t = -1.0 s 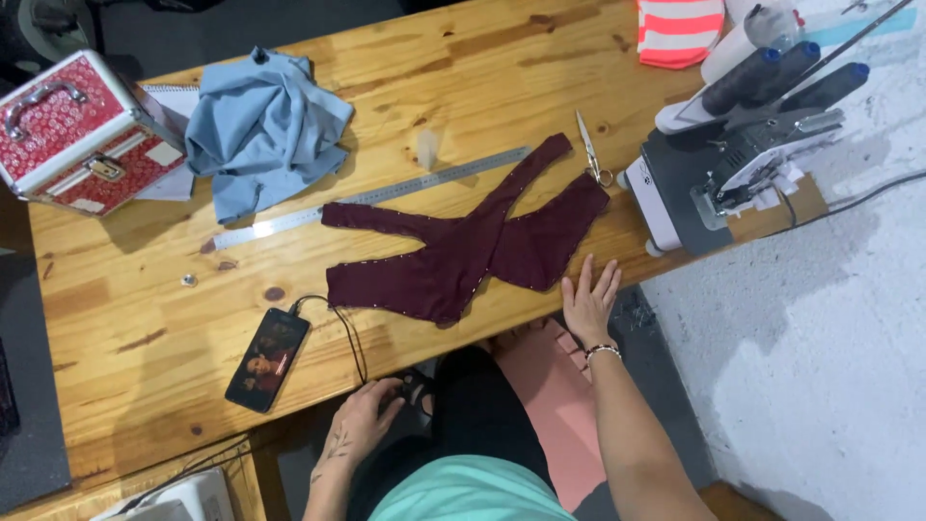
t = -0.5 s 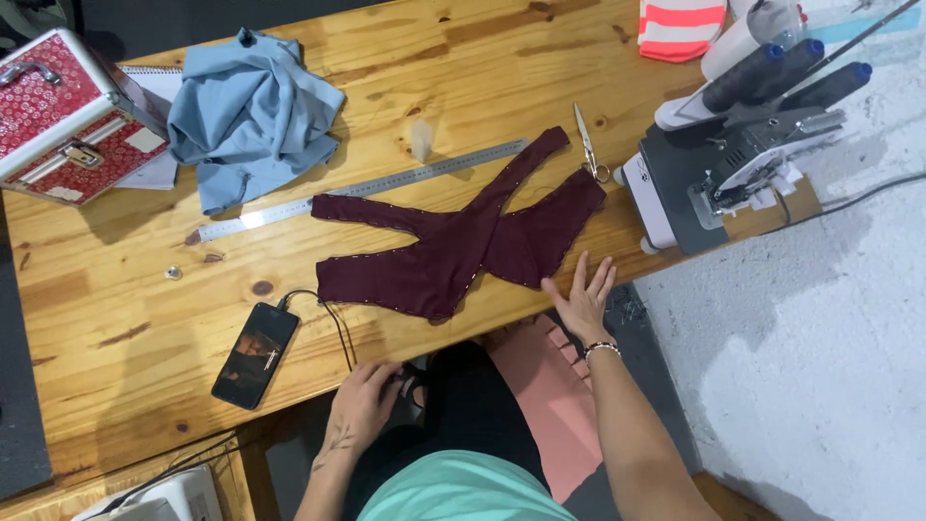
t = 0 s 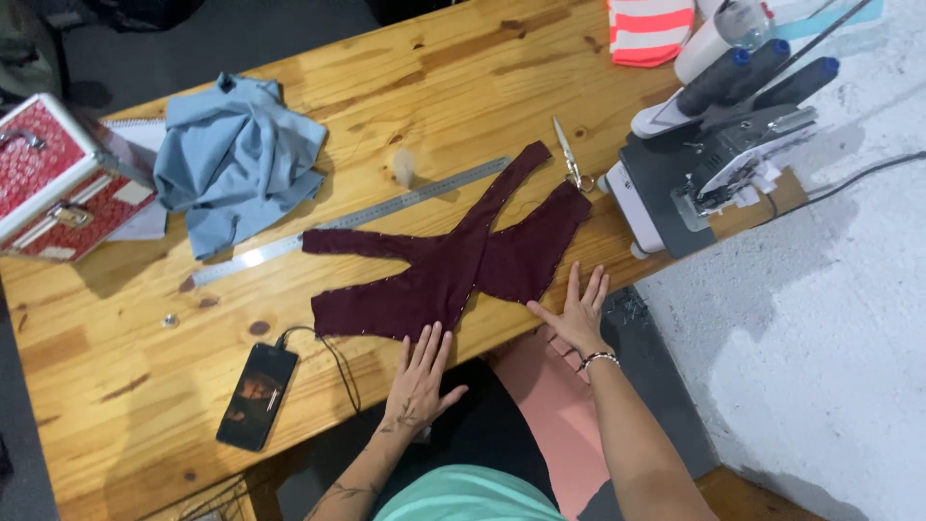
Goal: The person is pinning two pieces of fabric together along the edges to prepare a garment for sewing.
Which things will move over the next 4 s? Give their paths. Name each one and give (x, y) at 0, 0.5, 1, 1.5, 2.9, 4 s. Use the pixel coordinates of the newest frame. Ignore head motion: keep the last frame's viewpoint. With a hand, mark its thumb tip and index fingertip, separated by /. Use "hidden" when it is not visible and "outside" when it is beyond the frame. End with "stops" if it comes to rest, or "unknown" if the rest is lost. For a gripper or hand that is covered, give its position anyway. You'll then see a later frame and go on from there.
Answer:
silver metal scissors: (569, 158) (569, 158) (569, 158) (565, 148) (559, 134) (559, 134)
left hand: (468, 386)/(451, 332) (454, 375)/(443, 325) (336, 380)/(329, 362) (343, 280)/(347, 272) (422, 324)/(418, 302) (341, 420)/(342, 411)
right hand: (528, 306)/(577, 262) (530, 302)/(580, 260) (454, 226)/(453, 217) (557, 158)/(563, 146) (547, 269)/(539, 258) (590, 256)/(583, 222)

